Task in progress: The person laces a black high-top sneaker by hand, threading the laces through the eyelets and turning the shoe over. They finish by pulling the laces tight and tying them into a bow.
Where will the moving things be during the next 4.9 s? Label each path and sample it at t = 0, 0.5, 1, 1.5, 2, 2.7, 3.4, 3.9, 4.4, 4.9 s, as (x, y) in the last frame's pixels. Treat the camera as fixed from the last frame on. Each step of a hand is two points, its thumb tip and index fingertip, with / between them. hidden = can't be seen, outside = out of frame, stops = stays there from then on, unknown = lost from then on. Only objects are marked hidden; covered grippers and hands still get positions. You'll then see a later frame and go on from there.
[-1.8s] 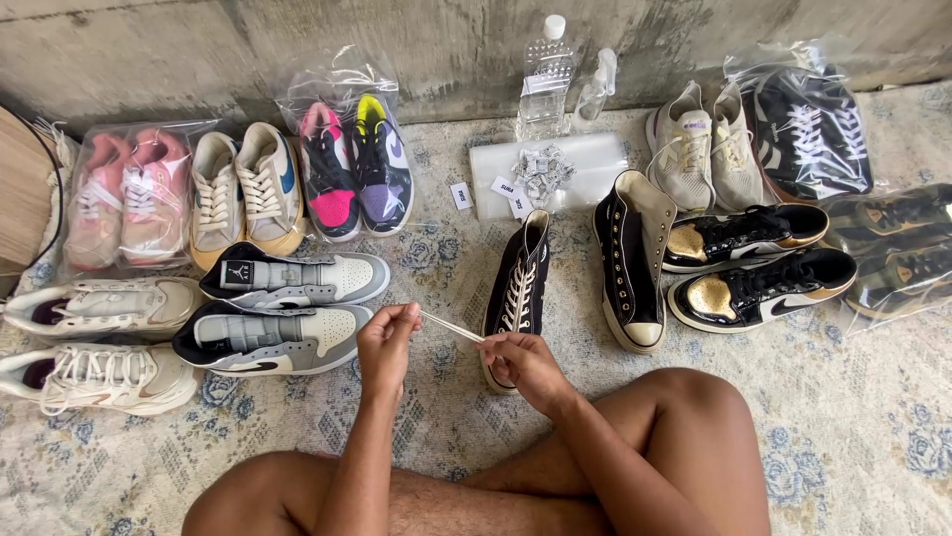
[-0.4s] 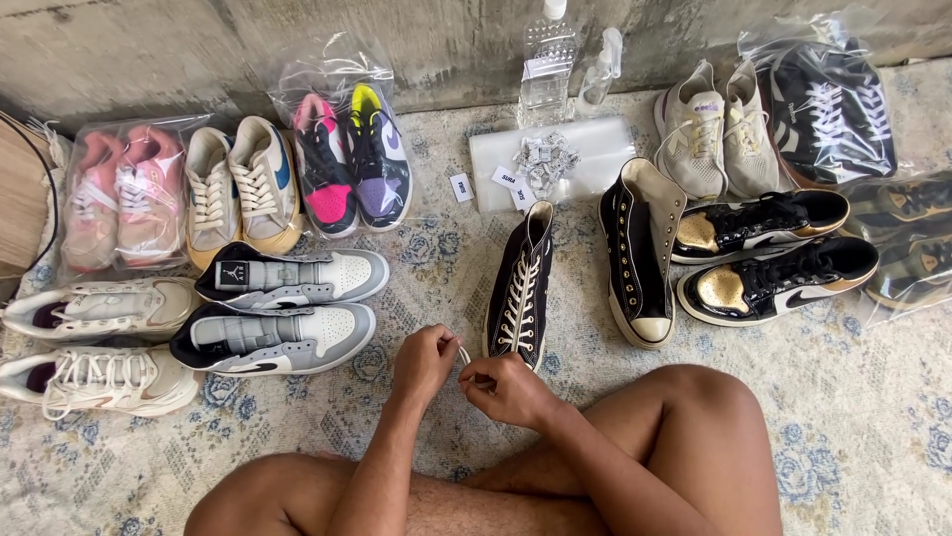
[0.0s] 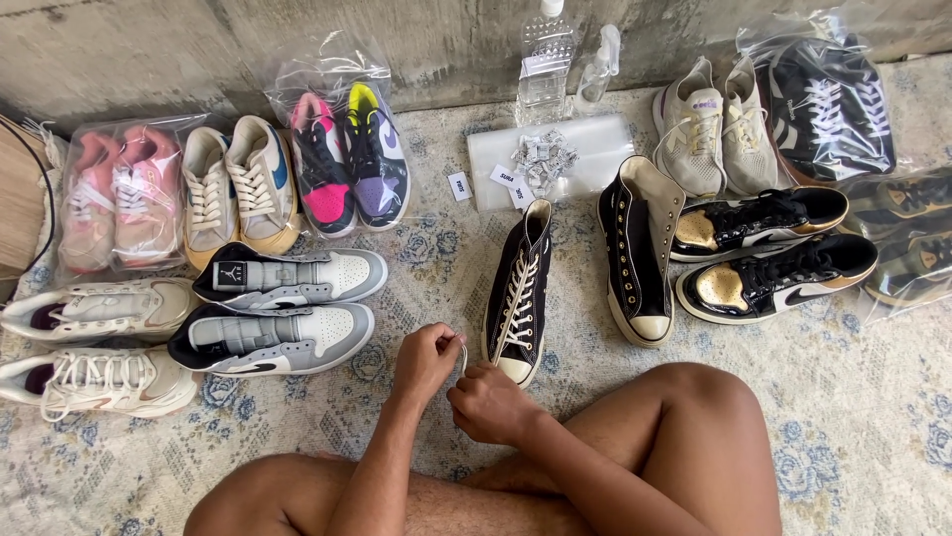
white shoelace: (464, 357) (492, 352) (476, 315) (502, 317) stops
left hand: (461, 342)/(453, 348) (489, 355)/(491, 348) (465, 339)/(469, 330) (484, 360)/(487, 356) (486, 306)/(478, 303) (495, 240)/(495, 226) (511, 232)/(515, 239) (511, 243)/(516, 229) (507, 251)/(518, 237) (518, 244)/(521, 242)
right hand: (455, 401)/(468, 405) (454, 411)/(467, 413) (451, 384)/(464, 391) (545, 299)/(551, 289) (530, 266)/(550, 255) (546, 243)/(538, 252) (521, 236)/(529, 226) (531, 240)/(537, 236) (531, 246)/(533, 244) (541, 249)/(537, 242)

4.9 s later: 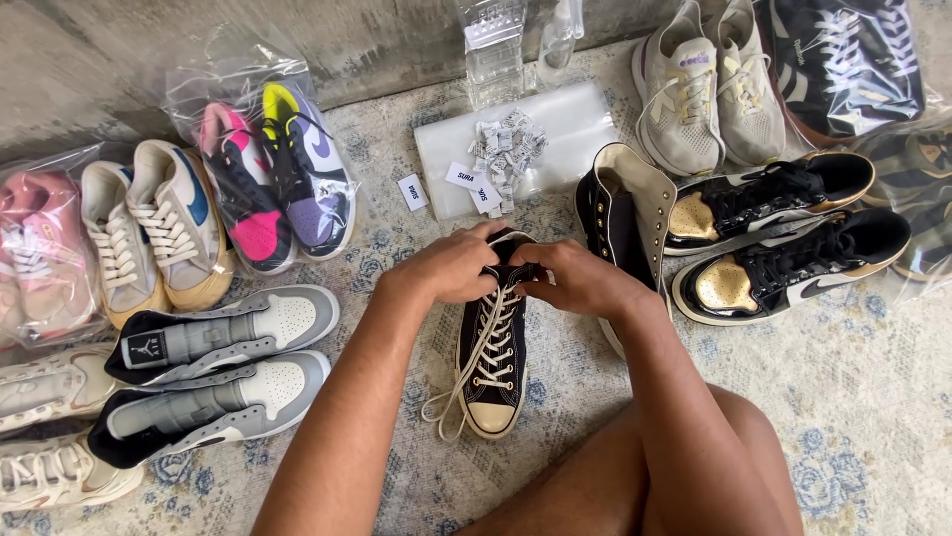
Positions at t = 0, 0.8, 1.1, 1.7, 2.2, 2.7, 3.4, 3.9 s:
black high-top sneaker: (492, 333) (489, 349) (489, 342) (487, 351) (466, 365) (490, 372) (477, 342) (497, 358)
white shoelace: (488, 339) (488, 339) (488, 339) (488, 339) (474, 368) (489, 350) (473, 319) (474, 327)
left hand: (492, 286)/(496, 278) (482, 307)/(483, 282) (481, 304)/(490, 277) (468, 325)/(473, 313) (436, 372)/(427, 376) (423, 401)/(367, 339) (485, 447)/(414, 334) (425, 440)/(426, 351)
right hand: (521, 288)/(515, 278) (521, 295)/(516, 289) (520, 296)/(511, 288) (504, 322)/(500, 304) (463, 410)/(481, 274) (488, 405)/(522, 300) (490, 369)/(548, 290) (544, 331)/(572, 277)

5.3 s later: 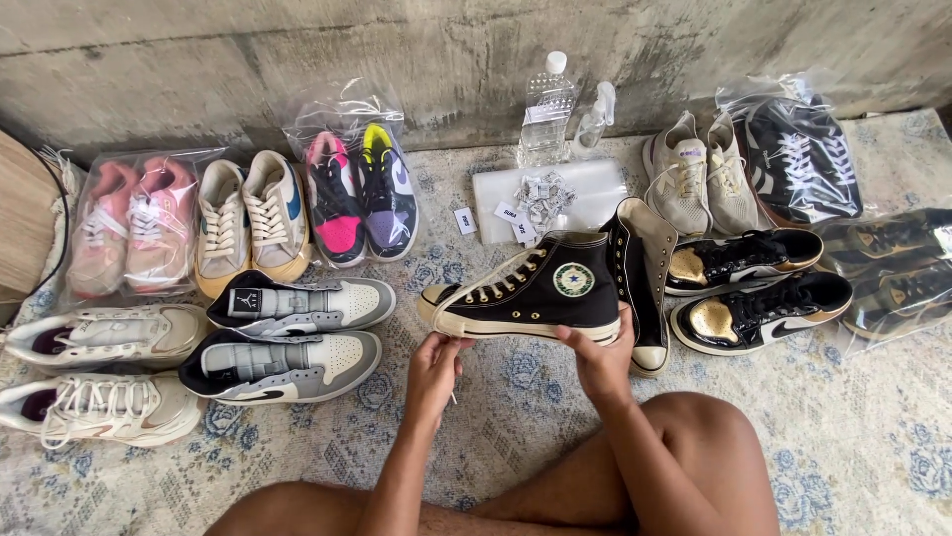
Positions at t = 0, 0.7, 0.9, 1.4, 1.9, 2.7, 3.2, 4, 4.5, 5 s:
black high-top sneaker: (533, 295) (481, 328) (483, 329) (483, 333) (489, 350) stops
white shoelace: (503, 283) (478, 299) (478, 306) (478, 312) (486, 336) (488, 333) (486, 330) (488, 332) (488, 331) (485, 322)
left hand: (457, 344)/(464, 343) (466, 341)/(473, 326) (467, 342)/(476, 339) (469, 326)/(471, 338) (486, 376)/(468, 350) (478, 383)/(479, 381) (483, 371)/(485, 369) (485, 376)/(477, 362) (491, 371)/(483, 367) (472, 293)/(473, 299)
right hand: (557, 333)/(597, 310) (484, 408)/(497, 373) (493, 420)/(496, 368) (499, 370)/(511, 359) (516, 378)/(525, 389) (509, 376)/(515, 382) (510, 373)/(512, 377) (517, 377)/(519, 371) (512, 370)/(516, 373) (516, 369)/(519, 369)

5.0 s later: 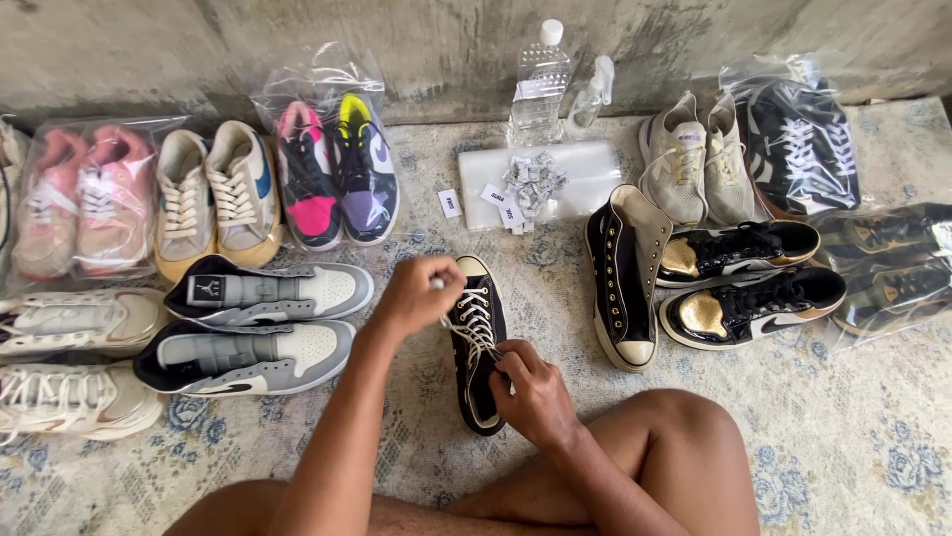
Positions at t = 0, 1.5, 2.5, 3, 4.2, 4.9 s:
black high-top sneaker: (478, 342) (474, 345) (483, 337) (506, 319) (500, 256) (507, 289)
white shoelace: (472, 319) (474, 321) (468, 293) (442, 295) (444, 275) (444, 279)
left hand: (459, 287)/(459, 294) (504, 459)/(454, 346) (468, 433)/(458, 336) (512, 460)/(474, 368) (495, 341)/(467, 294) (499, 405)/(494, 312)
right hand: (503, 369)/(507, 370) (500, 378)/(503, 372) (484, 437)/(519, 330) (509, 378)/(537, 326) (497, 334)/(536, 289) (517, 360)/(516, 301)

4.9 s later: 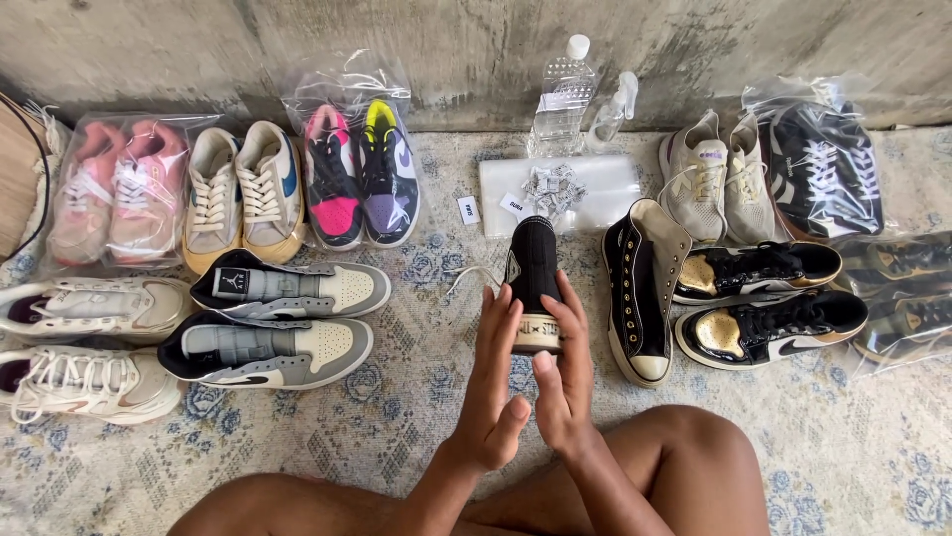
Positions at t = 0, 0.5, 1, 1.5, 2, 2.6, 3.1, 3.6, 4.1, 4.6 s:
black high-top sneaker: (533, 286) (596, 302) (555, 294) (515, 309) (535, 310) (521, 351) (536, 323) (531, 335) (527, 319) (530, 314)
white shoelace: (473, 274) (508, 280) (515, 283) (512, 294) (514, 302) (509, 352) (536, 316) (538, 303) (528, 307) (533, 324)
left hand: (523, 394)/(520, 307) (522, 364)/(515, 323) (489, 338)/(411, 290) (491, 347)/(439, 293) (488, 360)/(450, 295) (491, 425)/(447, 343) (533, 395)/(500, 364) (535, 312)/(519, 292) (536, 353)/(527, 365) (534, 421)/(524, 436)
right hand: (539, 355)/(539, 299) (605, 326)/(662, 277) (623, 330)/(654, 283) (565, 325)/(585, 282) (553, 339)/(628, 279) (551, 343)/(574, 296) (516, 362)/(567, 283) (522, 372)/(560, 282) (532, 357)/(560, 278) (522, 351)/(564, 277)

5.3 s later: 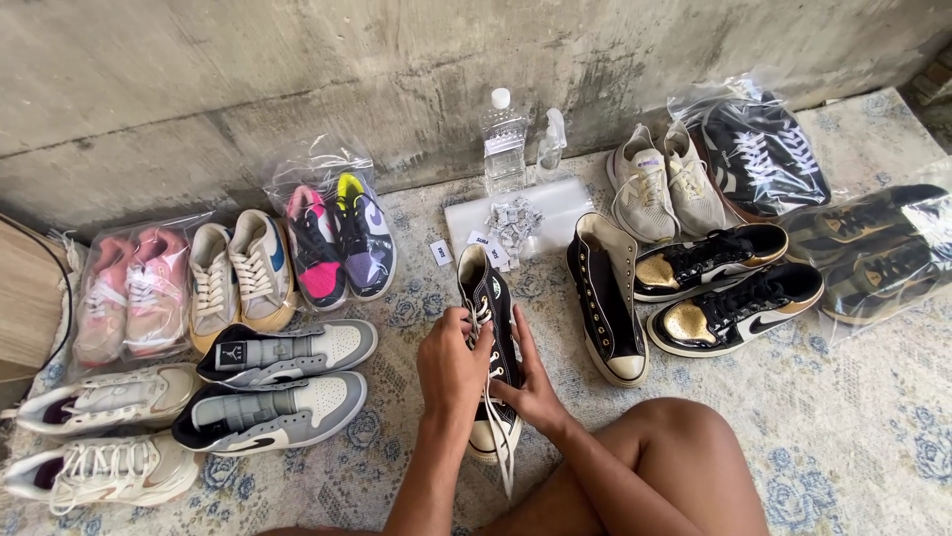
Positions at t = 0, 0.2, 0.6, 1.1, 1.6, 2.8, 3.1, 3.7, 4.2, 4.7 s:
black high-top sneaker: (492, 348) (492, 348) (489, 345) (488, 343) (491, 343) (482, 349) (469, 345) (454, 346) (451, 359) (442, 376)
white shoelace: (486, 331) (485, 329) (481, 329) (483, 343) (485, 364) (480, 346) (468, 344) (451, 346) (451, 354) (435, 369)
left hand: (486, 327)/(467, 318) (475, 330)/(469, 327) (479, 344)/(482, 347) (488, 386)/(498, 401) (484, 464)/(493, 485) (471, 407)/(449, 358) (468, 415)/(445, 361) (452, 417)/(444, 362) (441, 406)/(432, 375) (442, 427)/(450, 389)
right hand: (488, 384)/(520, 305) (487, 384)/(519, 305) (486, 380)/(520, 305) (496, 382)/(524, 303) (494, 371)/(530, 301) (492, 381)/(496, 317) (488, 392)/(479, 332) (473, 406)/(475, 341) (483, 392)/(473, 348) (468, 423)/(453, 389)

